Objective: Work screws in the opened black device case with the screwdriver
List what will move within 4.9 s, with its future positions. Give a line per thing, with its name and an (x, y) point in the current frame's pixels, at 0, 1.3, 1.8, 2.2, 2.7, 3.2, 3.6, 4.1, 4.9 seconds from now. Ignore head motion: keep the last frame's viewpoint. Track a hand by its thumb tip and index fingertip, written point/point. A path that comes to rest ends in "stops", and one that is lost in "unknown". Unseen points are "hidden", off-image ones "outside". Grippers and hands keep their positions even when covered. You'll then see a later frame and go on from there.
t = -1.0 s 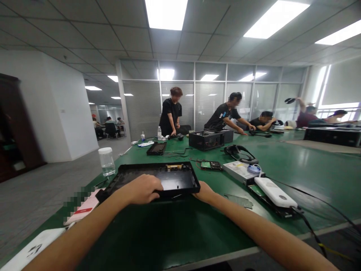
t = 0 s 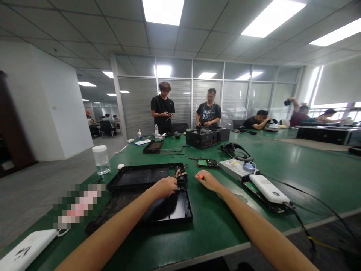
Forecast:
orange-handled screwdriver: (199, 176) (201, 174) (201, 172) (197, 173) (194, 178) (194, 179) (193, 179) (187, 176) (192, 178)
left hand: (175, 193)/(176, 192) (184, 191)/(184, 191) (184, 191)/(183, 192) (182, 190)/(183, 192) (183, 191)/(182, 188) (182, 191)/(185, 189) stops
right hand: (197, 178)/(197, 180) (199, 175)/(199, 178) (199, 176)/(199, 177) (203, 167)/(203, 169) (200, 169)/(200, 172) (198, 171)/(198, 173) (197, 171)/(197, 173) (185, 168)/(192, 169) (196, 166)/(196, 171)

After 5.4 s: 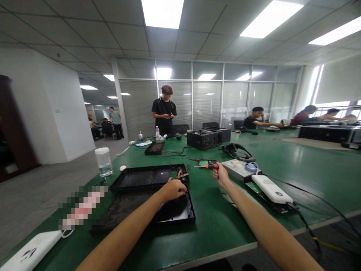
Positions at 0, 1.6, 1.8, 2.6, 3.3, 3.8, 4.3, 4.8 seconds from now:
orange-handled screwdriver: (208, 166) hidden hidden (198, 182) (201, 177) (204, 171) (207, 165) (200, 177)
black case half with ribbon cables: (149, 178) (148, 183) (146, 197) (149, 210) stops
black case half with small gold board: (148, 209) hidden hidden (158, 177) stops
left hand: (185, 194)/(186, 194) (159, 199)/(160, 196) (156, 220)/(158, 219) (164, 187)/(165, 181) (166, 186)/(166, 189) (187, 188)/(189, 189) (187, 190)/(189, 192) (187, 191)/(189, 191)
right hand: (217, 163)/(217, 168) (187, 190)/(188, 188) unknown

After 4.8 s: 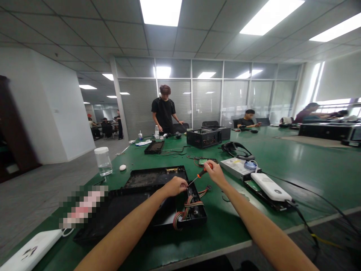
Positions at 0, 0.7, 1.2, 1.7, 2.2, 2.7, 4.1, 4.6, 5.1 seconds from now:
orange-handled screwdriver: (199, 175) (191, 174) (189, 175) (197, 176) (206, 165) (208, 172) hidden (202, 177) (201, 175)
black case half with ribbon cables: (149, 209) (149, 209) (149, 209) (149, 209) (149, 209) (149, 209) hidden (150, 180) (150, 180)
black case half with small gold board: (156, 178) (156, 178) (156, 178) (156, 178) (156, 178) (156, 177) (149, 187) (146, 213) (147, 213)
left hand: (186, 190)/(188, 189) (186, 190)/(188, 190) (185, 190)/(187, 191) (185, 190)/(188, 189) (176, 191)/(175, 192) (174, 181)/(171, 179) (160, 206)/(161, 204) (160, 232)/(161, 225) (177, 196)/(180, 192)
right hand: (206, 164)/(205, 168) (192, 169)/(195, 166) (185, 167)/(193, 166) (201, 167)/(202, 173) (214, 163)/(214, 168) (201, 176)/(203, 176) unknown

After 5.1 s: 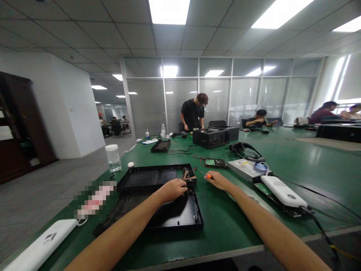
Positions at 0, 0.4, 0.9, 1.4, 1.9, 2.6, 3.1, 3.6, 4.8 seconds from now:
orange-handled screwdriver: (208, 175) (208, 175) (209, 174) (209, 175) (209, 175) (208, 175) (204, 168) (205, 178) (192, 178)
left hand: (184, 195)/(187, 192) (179, 194)/(182, 193) (180, 187)/(184, 189) (193, 214)/(196, 208) (193, 199)/(194, 202) (191, 192)/(192, 194) (190, 194)/(190, 198) (189, 194)/(192, 188) (189, 193)/(192, 190)
right hand: (205, 178)/(206, 180) (205, 177)/(206, 180) (205, 177)/(207, 180) (205, 177)/(208, 181) (205, 177)/(208, 181) (204, 178)/(208, 182) (207, 176)/(207, 171) (210, 166)/(210, 170) (192, 169)/(192, 168)

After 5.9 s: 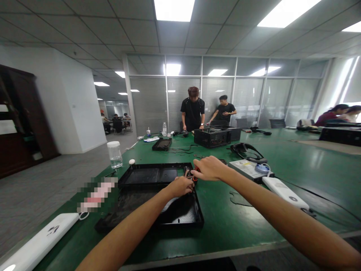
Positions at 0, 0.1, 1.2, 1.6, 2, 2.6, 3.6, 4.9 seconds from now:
orange-handled screwdriver: (195, 178) (195, 177) (220, 160) (214, 181) (212, 247) hidden (205, 173) (207, 172)
black case half with ribbon cables: (158, 175) (158, 175) (158, 175) (158, 175) (159, 175) (154, 186) (152, 194) (153, 194)
black case half with small gold board: (155, 209) (155, 209) (155, 209) (155, 209) (163, 213) (170, 167) stops
left hand: (191, 192)/(193, 190) (191, 192)/(193, 190) (193, 195)/(195, 197) (191, 184)/(190, 178) (168, 187)/(168, 185) (165, 205)/(167, 201) (171, 179)/(171, 181) (190, 180)/(193, 181)
right hand: (193, 173)/(198, 168) (193, 173)/(196, 168) (227, 163)/(224, 167) (206, 190)/(206, 190) (219, 241)/(215, 238) (209, 182)/(204, 174) (203, 176)/(204, 179) (205, 176)/(208, 179)

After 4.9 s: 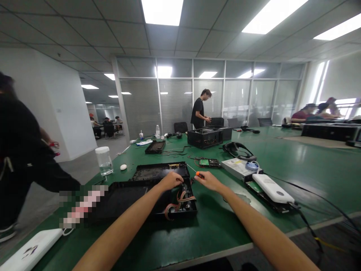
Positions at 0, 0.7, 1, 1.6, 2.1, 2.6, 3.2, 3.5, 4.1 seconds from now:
orange-handled screwdriver: (197, 173) (200, 166) (199, 174) (193, 176) (188, 175) (183, 170) (198, 175) (197, 165) (187, 207)
left hand: (181, 182)/(184, 183) (181, 185)/(183, 186) (181, 185)/(184, 183) (181, 186)/(183, 185) (181, 186)/(183, 185) (180, 186)/(182, 186) (178, 185)/(182, 185) (172, 184)/(172, 186) (161, 175)/(162, 171)
right hand: (196, 177)/(198, 181) (207, 176)/(204, 169) (205, 166)/(205, 168) (200, 168)/(200, 169) (188, 169)/(193, 168) (179, 165)/(184, 162) (205, 165)/(203, 171) (204, 166)/(202, 169) (187, 212)/(188, 209)

